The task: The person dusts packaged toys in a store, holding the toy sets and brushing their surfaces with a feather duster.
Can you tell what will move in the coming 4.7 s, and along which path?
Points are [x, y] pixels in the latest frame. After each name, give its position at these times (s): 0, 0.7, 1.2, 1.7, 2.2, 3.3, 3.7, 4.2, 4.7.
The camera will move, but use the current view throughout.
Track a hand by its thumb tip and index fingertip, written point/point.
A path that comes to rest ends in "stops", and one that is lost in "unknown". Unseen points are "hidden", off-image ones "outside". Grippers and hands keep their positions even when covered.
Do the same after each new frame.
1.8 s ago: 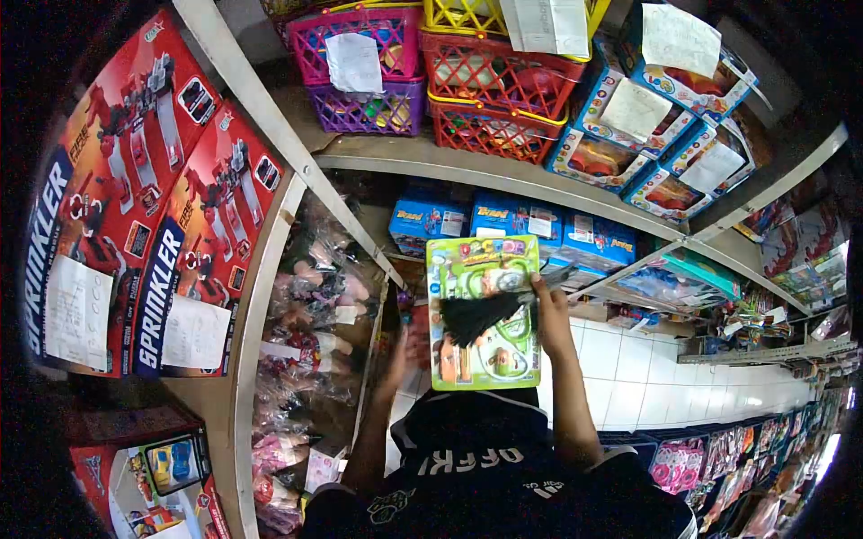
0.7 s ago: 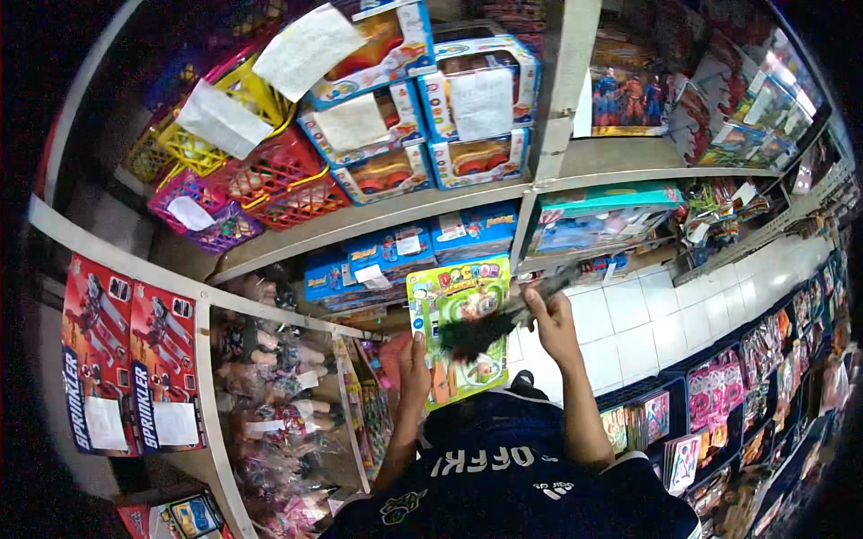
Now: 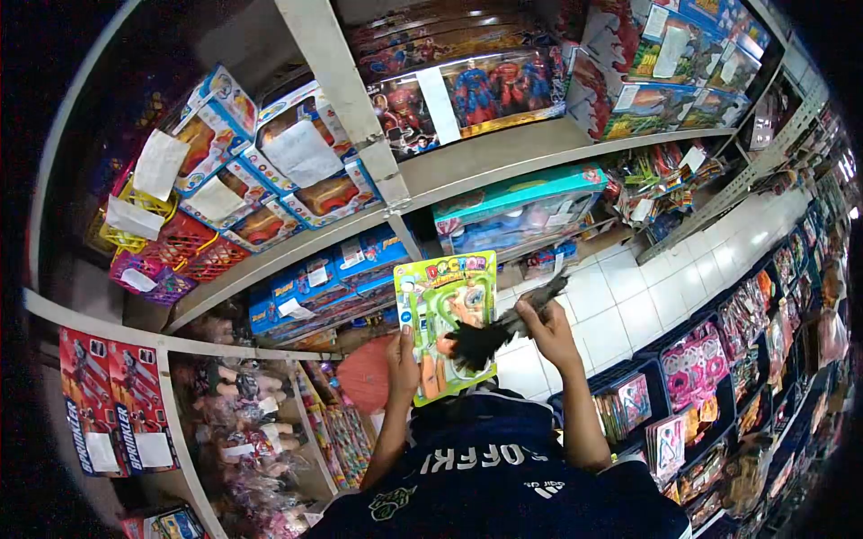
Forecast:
black feather duster: [504, 329] [529, 324] [541, 302] [576, 318] [631, 337] [592, 378] [579, 378] [519, 409] [514, 432]
green toy doctor set pack: [449, 326] [486, 313] [485, 312] [486, 311] [525, 316] [544, 322] [503, 316] [467, 361] [469, 382]
left hand: [408, 329]/[420, 342] [450, 311]/[456, 329] [451, 310]/[457, 331] [451, 306]/[460, 306] [489, 296]/[498, 299] [547, 311]/[557, 321] [517, 328]/[523, 334] [460, 348]/[474, 359] [430, 353]/[441, 354]
right hand: [526, 303]/[526, 307] [555, 300]/[553, 304] [569, 289]/[565, 293] [603, 310]/[594, 317] [666, 333]/[652, 338] [622, 361]/[605, 368] [614, 374]/[590, 381] [561, 403]/[540, 407] [514, 413]/[510, 414]

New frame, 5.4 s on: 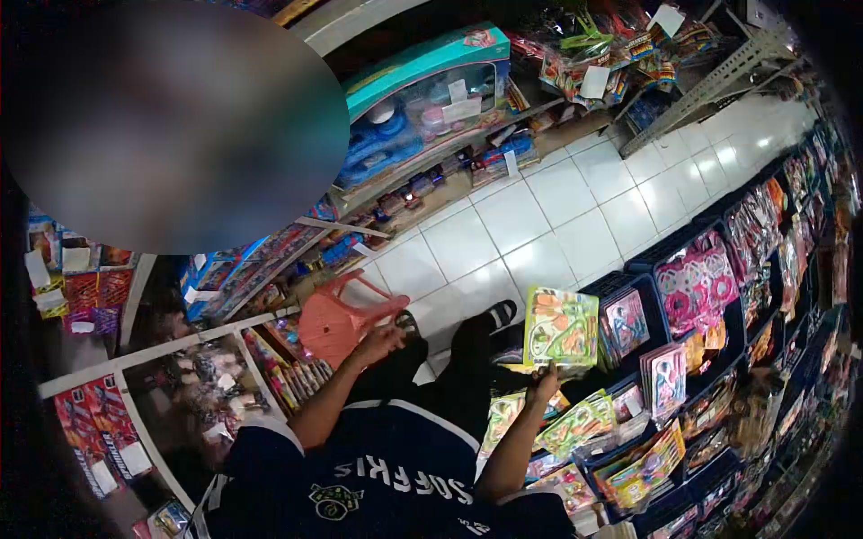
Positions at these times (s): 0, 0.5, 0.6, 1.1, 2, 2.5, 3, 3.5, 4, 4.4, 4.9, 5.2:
black feather duster: [537, 371] [546, 363] [548, 358] [556, 382] [529, 404] [507, 411] [454, 425] [272, 426] [289, 420] [235, 369] [210, 405] [219, 412]
green toy doctor set pack: [560, 329] [573, 352] [573, 353] [569, 349] [565, 353] [565, 353] [565, 353] [565, 353] hidden hidden hidden hidden
green toy doctor set pack: [503, 420] [503, 420] [503, 420] [503, 420] [510, 422] [492, 446] [391, 386] [213, 381] [229, 352] [223, 379] [208, 387] [209, 392]
left hand: [400, 331]/[404, 339] [425, 361]/[425, 368] [427, 362]/[428, 369] [442, 349]/[440, 356] [402, 354]/[404, 358] [339, 387]/[342, 386] [315, 393]/[317, 388] [222, 403]/[230, 382] [219, 388]/[224, 375] [201, 394]/[212, 382] [189, 384]/[206, 376] [194, 384]/[209, 392]
right hand: [555, 361]/[552, 361] [560, 364]/[557, 361] [558, 361]/[554, 359] [562, 365]/[561, 367] [518, 413]/[528, 391] [496, 450]/[509, 442] [427, 413]/[456, 399] [254, 413]/[267, 408] [272, 390]/[279, 395] [231, 381]/[241, 374] [197, 409]/[211, 399] [201, 403]/[212, 396]

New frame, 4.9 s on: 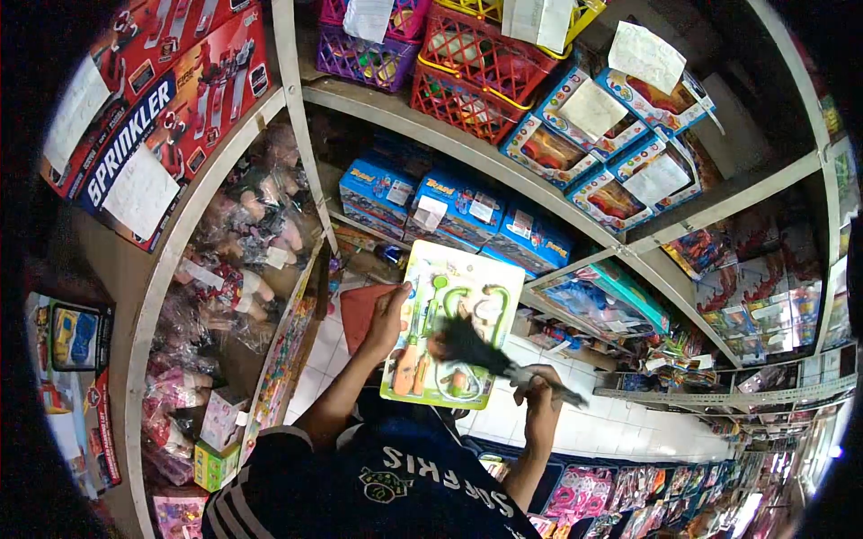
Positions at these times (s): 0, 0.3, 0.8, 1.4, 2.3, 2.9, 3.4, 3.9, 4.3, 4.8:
black feather duster: [502, 364] [501, 376] [507, 377] [523, 330] [600, 355] [650, 346] [642, 333] [637, 326] stops
green toy doctor set pack: [452, 326] [455, 333] [444, 331] [427, 322] [546, 324] [613, 329] [613, 336] [604, 330] [593, 332] [575, 327]
left hand: [404, 285]/[413, 295] [414, 294]/[412, 316] [398, 292]/[401, 293] [368, 288]/[377, 287] [510, 284]/[510, 287] [593, 296]/[587, 306] [592, 308]/[581, 319] [586, 304]/[572, 315] [572, 303]/[563, 313] [551, 299]/[535, 308]
right hand: [548, 374]/[533, 369] [546, 371]/[536, 368] [557, 366]/[546, 372] [559, 339]/[540, 353] [636, 350]/[616, 357] [677, 349]/[661, 352] [666, 337]/[651, 340] [664, 321]/[648, 330] stops

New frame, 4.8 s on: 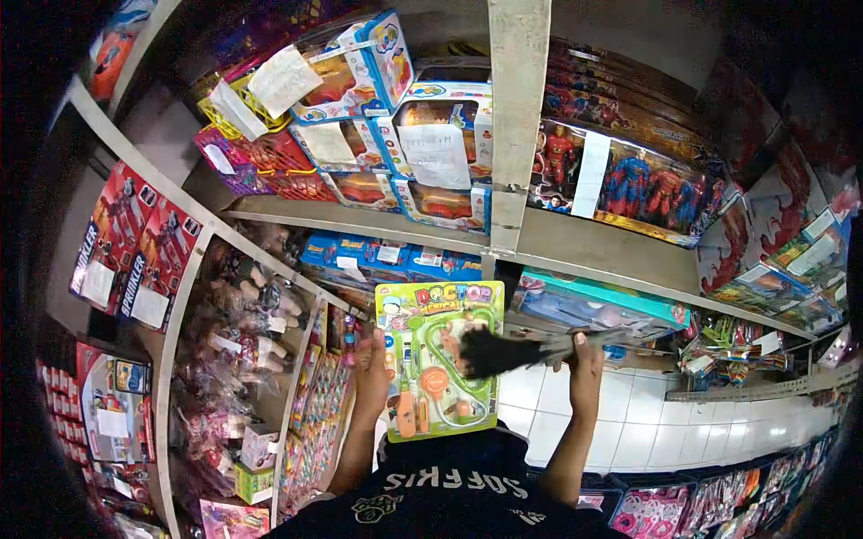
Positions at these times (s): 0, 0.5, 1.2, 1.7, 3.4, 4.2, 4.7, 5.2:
black feather duster: [537, 352] [515, 352] [482, 373] [464, 371] hidden hidden [341, 402] [341, 391]
green toy doctor set pack: [440, 358] [421, 353] [413, 361] [411, 367] hidden hidden [315, 369] [307, 345]
left hand: [377, 334]/[386, 343] [358, 335]/[378, 342] [359, 350]/[373, 369] [145, 385]/[176, 349] unknown
right hand: [585, 332]/[569, 343] [561, 326]/[547, 344] [510, 331]/[501, 341] [464, 327]/[466, 329] unknown

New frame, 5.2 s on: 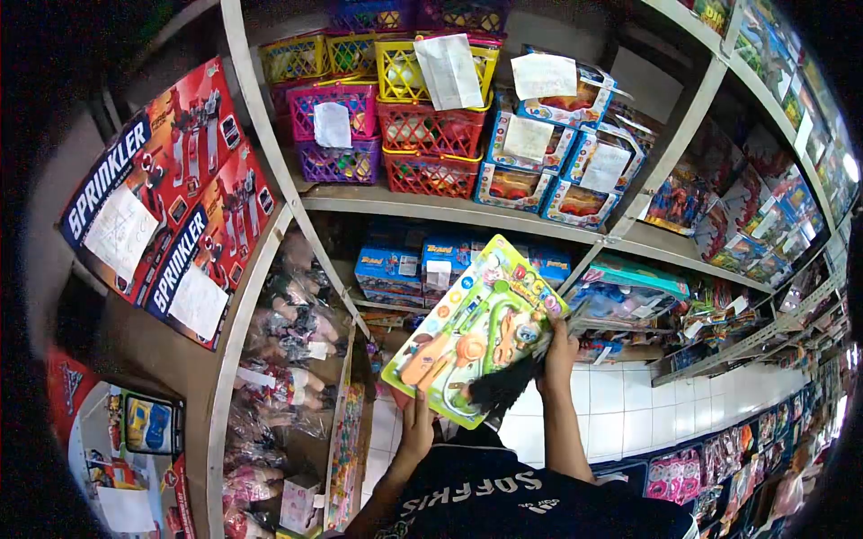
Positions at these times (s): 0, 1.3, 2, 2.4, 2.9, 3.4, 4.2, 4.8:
black feather duster: [531, 364] [549, 346] [619, 300] [621, 297] [574, 309] [504, 315] [493, 300] [450, 342]
green toy doctor set pack: [475, 331] [514, 328] [560, 317] [579, 312] [545, 319] [480, 322] [450, 322] [434, 337]
left hand: [421, 393]/[429, 379] [461, 349]/[467, 347] [515, 335]/[516, 329] [537, 323]/[541, 325] [486, 326]/[499, 329] [425, 328]/[434, 327] [399, 324]/[410, 339] [380, 343]/[391, 355]
right hand: [557, 316]/[546, 313] [581, 330]/[577, 334] [647, 292]/[642, 299] [654, 285]/[648, 293] [609, 285]/[602, 296] [540, 283]/[540, 290] [516, 279]/[516, 283] [468, 319]/[473, 318]

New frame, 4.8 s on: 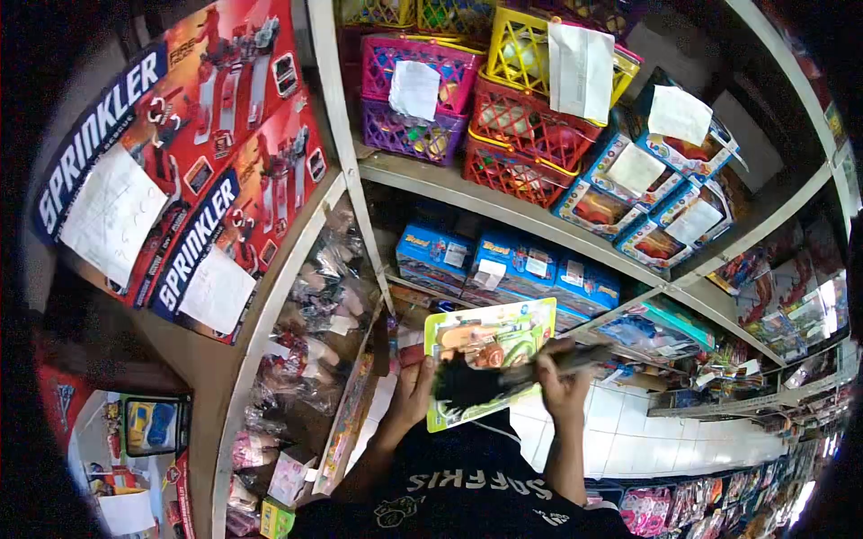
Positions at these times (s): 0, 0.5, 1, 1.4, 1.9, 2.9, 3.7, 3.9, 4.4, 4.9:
black feather duster: [510, 377] [516, 353] [505, 347] [499, 363] [573, 363] [578, 357] [583, 373] [518, 403] [514, 402] [568, 369]
green toy doctor set pack: [488, 361] [473, 369] [462, 390] [473, 386] [506, 365] [502, 352] [492, 326] [482, 318] [475, 322] [499, 329]
left hand: [428, 358]/[436, 369] [415, 377]/[423, 387] [408, 389]/[418, 394] [421, 389]/[425, 396] [443, 358]/[451, 374] [432, 349]/[447, 352] [410, 339]/[434, 336] [405, 340]/[427, 332] [398, 349]/[419, 341] [421, 339]/[444, 337]
right hand: [535, 358]/[539, 356] [563, 326]/[562, 321] [547, 324]/[548, 328] [548, 342]/[548, 347] [613, 361]/[609, 363] [625, 348]/[620, 347] [623, 366]/[617, 370] [555, 383]/[550, 389] [530, 389]/[534, 389] [608, 351]/[605, 354]

